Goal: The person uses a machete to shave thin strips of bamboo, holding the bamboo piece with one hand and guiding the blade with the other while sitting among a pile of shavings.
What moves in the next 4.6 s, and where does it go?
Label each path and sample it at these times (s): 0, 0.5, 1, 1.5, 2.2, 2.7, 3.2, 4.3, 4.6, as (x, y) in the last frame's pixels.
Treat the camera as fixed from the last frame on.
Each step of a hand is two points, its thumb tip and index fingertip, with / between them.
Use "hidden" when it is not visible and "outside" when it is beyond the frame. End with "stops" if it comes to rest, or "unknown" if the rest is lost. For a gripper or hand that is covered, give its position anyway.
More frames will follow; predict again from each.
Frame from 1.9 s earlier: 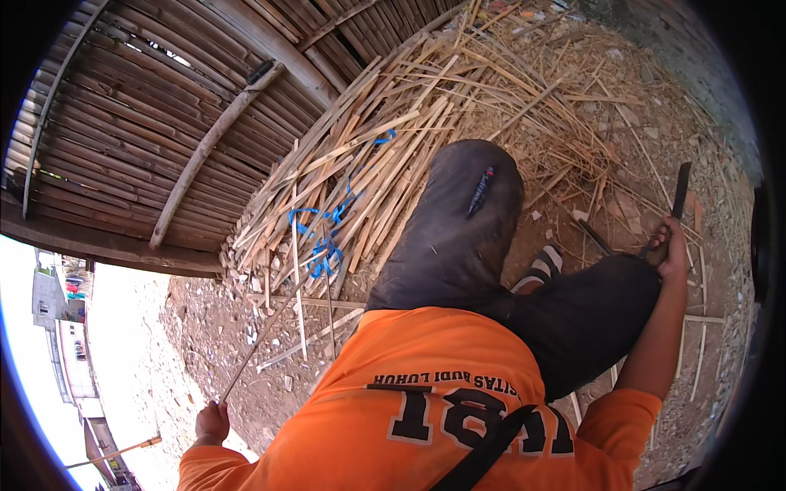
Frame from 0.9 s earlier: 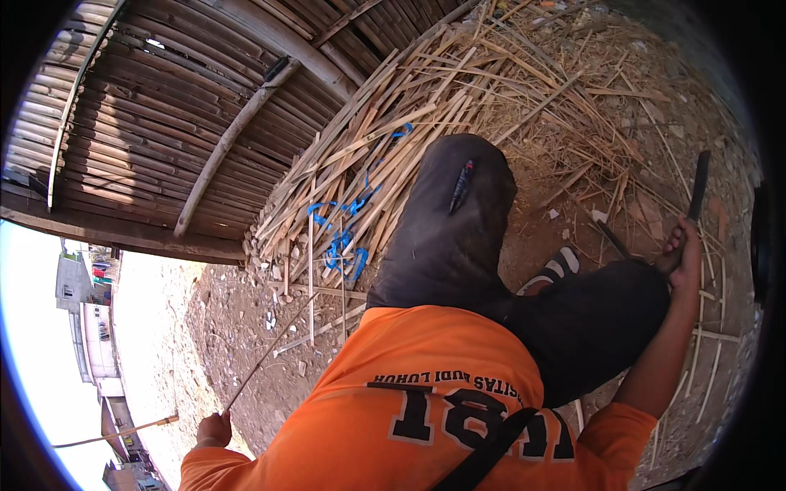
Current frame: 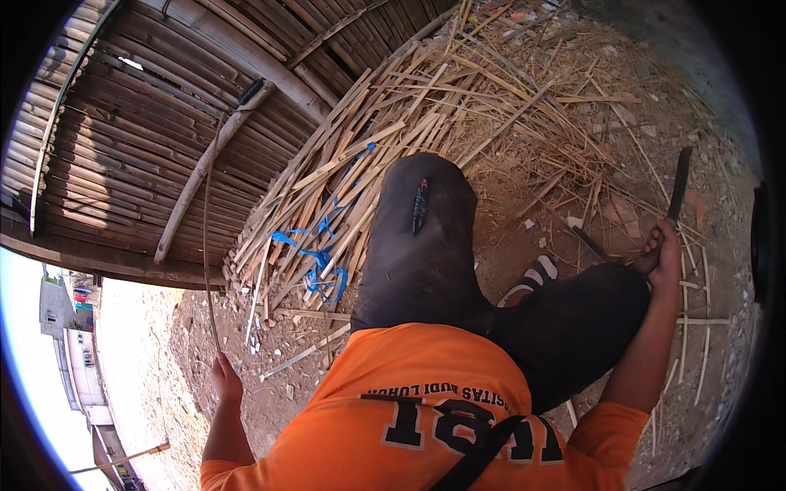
machete: (674, 206) (514, 100) (458, 131) (418, 179) (428, 180) (492, 111) (431, 175) (490, 110) (427, 191)
narrow bamboo strip: (206, 239) (449, 112) (449, 155) (440, 177) (454, 172) (456, 175) (456, 173) (465, 166) (469, 167)
left hand: (221, 352)/(229, 364) (353, 240)/(349, 272) (357, 272)/(353, 295) (364, 276)/(355, 292) (366, 274)/(355, 286) (364, 279)/(351, 288) (350, 275)/(344, 298) (348, 269)/(339, 296) (344, 271)/(337, 297)
right hand: (658, 217)/(659, 221) (572, 191)/(584, 172) (521, 181)/(522, 162) (492, 209)/(493, 189) (498, 207)/(498, 186) (536, 171)/(540, 152) (508, 201)/(506, 175) (536, 175)/(537, 148) (507, 202)/(500, 183)

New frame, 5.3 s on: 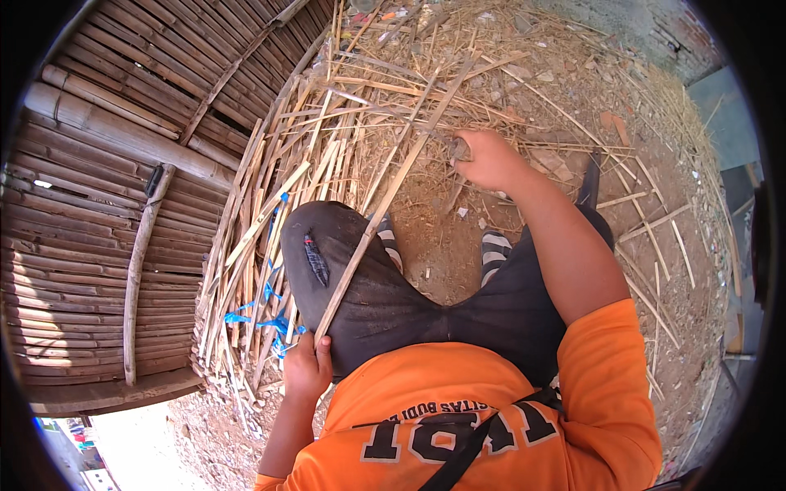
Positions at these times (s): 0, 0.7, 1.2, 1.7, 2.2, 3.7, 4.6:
machete: (395, 115) (352, 226) (361, 201) (369, 165) (395, 126) (365, 180) (421, 118)
right hand: (460, 165)/(452, 143) (436, 212)/(428, 194) (439, 205)/(433, 189) (447, 189)/(436, 165) (462, 169)/(456, 144) (451, 191)/(437, 166) (480, 156)/(473, 142)

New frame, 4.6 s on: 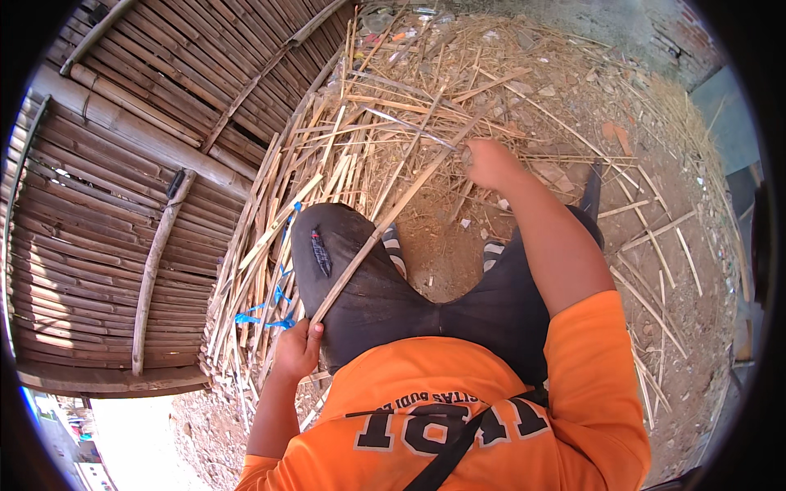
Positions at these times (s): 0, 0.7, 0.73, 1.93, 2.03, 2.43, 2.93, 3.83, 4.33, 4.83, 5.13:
machete: (420, 131) (370, 187) (367, 205) (395, 128) (370, 167) (403, 119) (389, 143) (371, 188) (358, 194) (361, 234) (378, 158)
narrow bamboo strip: (393, 215) (396, 200) (393, 203) (384, 185) (381, 187) (379, 185) (393, 195) (367, 188) (378, 194) (388, 204) (391, 197)
left hand: (320, 324)/(311, 338) (314, 326)/(315, 346) (313, 327)/(314, 346) (312, 328)/(314, 346) (310, 329)/(314, 349) (310, 328)/(315, 352) (322, 331)/(312, 339) (322, 339)/(319, 350) (328, 337)/(324, 353) (329, 343)/(321, 355) (331, 343)/(321, 352)
right hand: (474, 166)/(469, 152) (447, 192)/(445, 175) (443, 196)/(440, 180) (453, 174)/(451, 161) (442, 193)/(437, 179) (454, 164)/(460, 151) (449, 176)/(457, 156) (437, 198)/(438, 182) (430, 206)/(427, 192) (436, 214)/(431, 204) (443, 192)/(440, 181)

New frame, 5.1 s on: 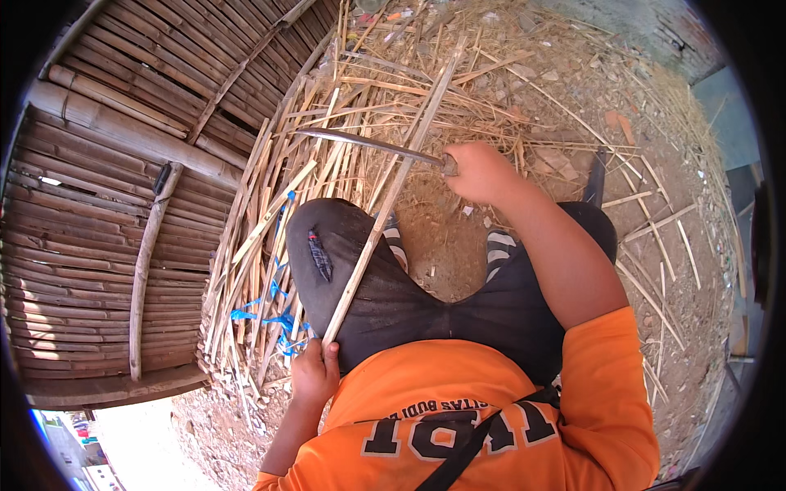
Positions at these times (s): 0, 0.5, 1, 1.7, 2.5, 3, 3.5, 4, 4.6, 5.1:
machete: (381, 146) (376, 146) (399, 122) (372, 215) (519, 32) (554, 21) (592, 71) (598, 86) (585, 84) (578, 84)
narrow bamboo strip: (394, 188) (392, 189) (395, 198) (405, 183) (261, 182) (306, 220) (305, 195) stops
left hand: (334, 345)/(324, 354) (333, 345)/(323, 356) (332, 344)/(322, 354) (328, 351)/(321, 360) (266, 347)/(266, 358) (303, 314)/(285, 305) (341, 240)/(322, 221) (342, 238)/(324, 218) (320, 231)/(301, 212) (332, 240)/(311, 216)
right hand: (452, 184)/(448, 171) (447, 187)/(444, 172) (461, 171)/(460, 154) (458, 179)/(446, 160) (519, 99)/(532, 91) (538, 97)/(552, 104) (577, 126)/(584, 135) (584, 136)/(592, 145) (572, 132)/(580, 140) (569, 131)/(576, 140)

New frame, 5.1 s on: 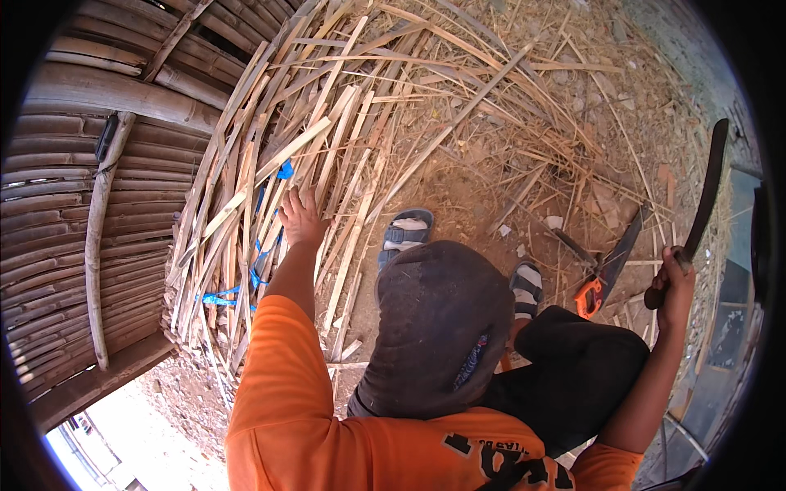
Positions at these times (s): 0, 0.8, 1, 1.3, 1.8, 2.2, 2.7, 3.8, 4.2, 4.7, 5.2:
left hand: (331, 221)/(308, 186) (350, 260)/(341, 252) (341, 258)/(333, 250) (333, 263)/(321, 254) (355, 238)/(345, 218) (362, 234)/(337, 206) (357, 227)/(328, 203) (330, 215)/(315, 207) (330, 216)/(319, 216) (345, 247)/(337, 234) (354, 251)/(339, 237)

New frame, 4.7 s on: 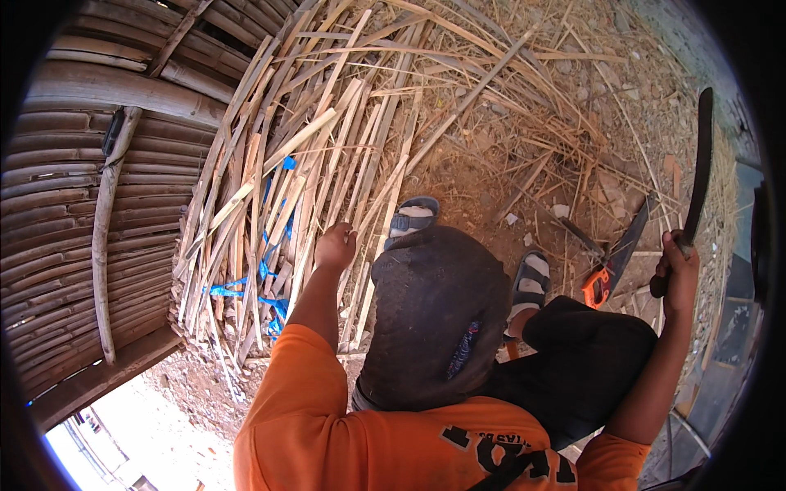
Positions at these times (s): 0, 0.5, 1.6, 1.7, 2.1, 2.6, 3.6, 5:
machete: (698, 190) (698, 189) (700, 200) (699, 195) (694, 185) (691, 186) (554, 296) (695, 158)
wide bamboo strip: hidden (378, 174) (379, 176) (376, 177) (355, 179) (255, 245) (501, 131) (473, 223)
left hand: (353, 236)/(345, 224) (362, 241)/(347, 227) (361, 248)/(350, 238) (360, 250)/(348, 241) (337, 253)/(325, 257) (274, 347)/(267, 359) (306, 394)/(292, 398) (308, 391)/(295, 392)

